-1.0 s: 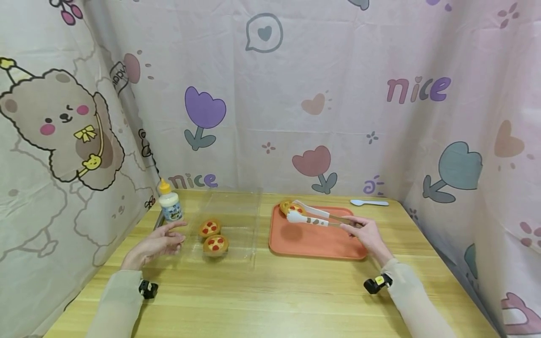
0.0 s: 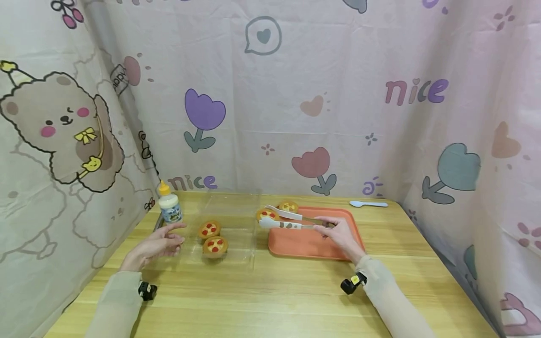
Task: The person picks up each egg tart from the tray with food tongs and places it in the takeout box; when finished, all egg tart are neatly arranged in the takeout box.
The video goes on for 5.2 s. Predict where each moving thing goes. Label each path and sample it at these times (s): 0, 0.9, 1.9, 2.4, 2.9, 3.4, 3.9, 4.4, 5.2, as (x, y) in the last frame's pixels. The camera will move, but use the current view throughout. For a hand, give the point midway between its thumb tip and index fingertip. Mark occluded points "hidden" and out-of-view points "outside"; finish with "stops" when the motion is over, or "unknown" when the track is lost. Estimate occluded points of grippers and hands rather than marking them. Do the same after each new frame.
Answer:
white-tipped food tongs: (300, 222) (279, 220) (264, 223) (259, 223) (263, 221) (265, 221) (263, 221) (269, 221) (287, 216)
egg tart with red topping: (268, 217) (247, 217) (236, 225) (234, 227) (233, 229) stops
right hand: (309, 225) (287, 221) (269, 223) (263, 222) (268, 219) (269, 220) (267, 221) (275, 220) (295, 217)

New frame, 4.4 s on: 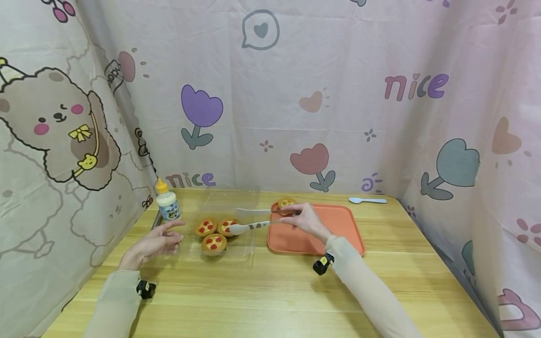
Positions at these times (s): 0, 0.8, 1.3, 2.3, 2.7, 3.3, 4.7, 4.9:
white-tipped food tongs: (268, 219) (286, 214) (302, 208) (316, 207) (316, 208) stops
right hand: (274, 218) (294, 214) (310, 210) (324, 209) (324, 209) (320, 211) stops

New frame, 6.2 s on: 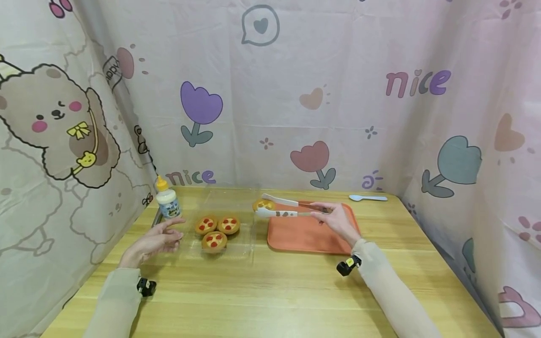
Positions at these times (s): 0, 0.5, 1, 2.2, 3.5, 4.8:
white-tipped food tongs: (297, 209) (286, 215) (276, 219) (269, 224) (270, 222) (293, 214)
egg tart with yellow topping: (265, 206) (253, 214) (244, 223) (238, 236) (239, 239) (238, 240)
right hand: (305, 211) (295, 216) (284, 218) (273, 220) (276, 219) (301, 215)

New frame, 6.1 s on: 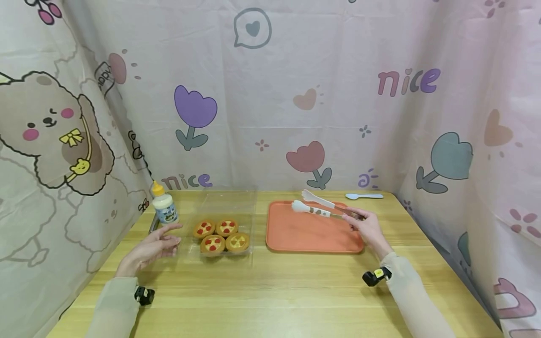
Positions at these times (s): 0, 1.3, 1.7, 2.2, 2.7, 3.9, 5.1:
white-tipped food tongs: (330, 210) (370, 213) (380, 217) (384, 219) (379, 224) stops
right hand: (341, 212) (378, 221) (387, 226) (391, 228) (386, 237) (385, 240) (348, 230)

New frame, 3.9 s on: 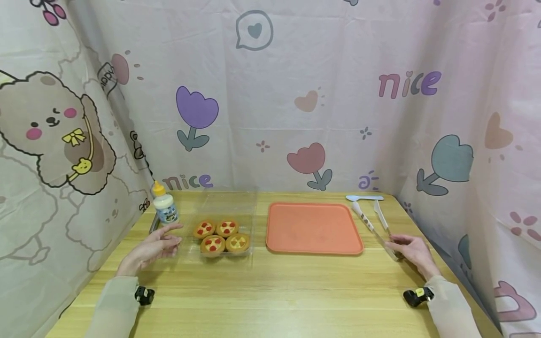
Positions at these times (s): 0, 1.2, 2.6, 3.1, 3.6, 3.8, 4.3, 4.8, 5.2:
left hand: (172, 234) (173, 230) (184, 211) (185, 210) (185, 209) (184, 208) (182, 205) stops
right hand: (385, 241) (348, 232) (256, 217) (248, 213) (245, 209) (245, 209) (248, 205) (247, 209) (249, 209)

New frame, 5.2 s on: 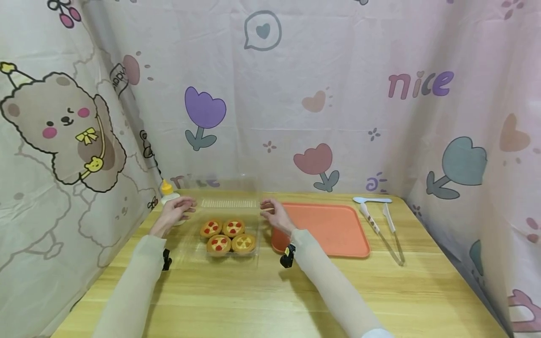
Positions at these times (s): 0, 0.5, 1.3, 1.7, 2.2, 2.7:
left hand: (185, 202) (181, 211) (181, 220) (178, 230) (176, 243) unknown
right hand: (254, 209) (253, 209) (252, 215) (252, 226) (249, 240) unknown

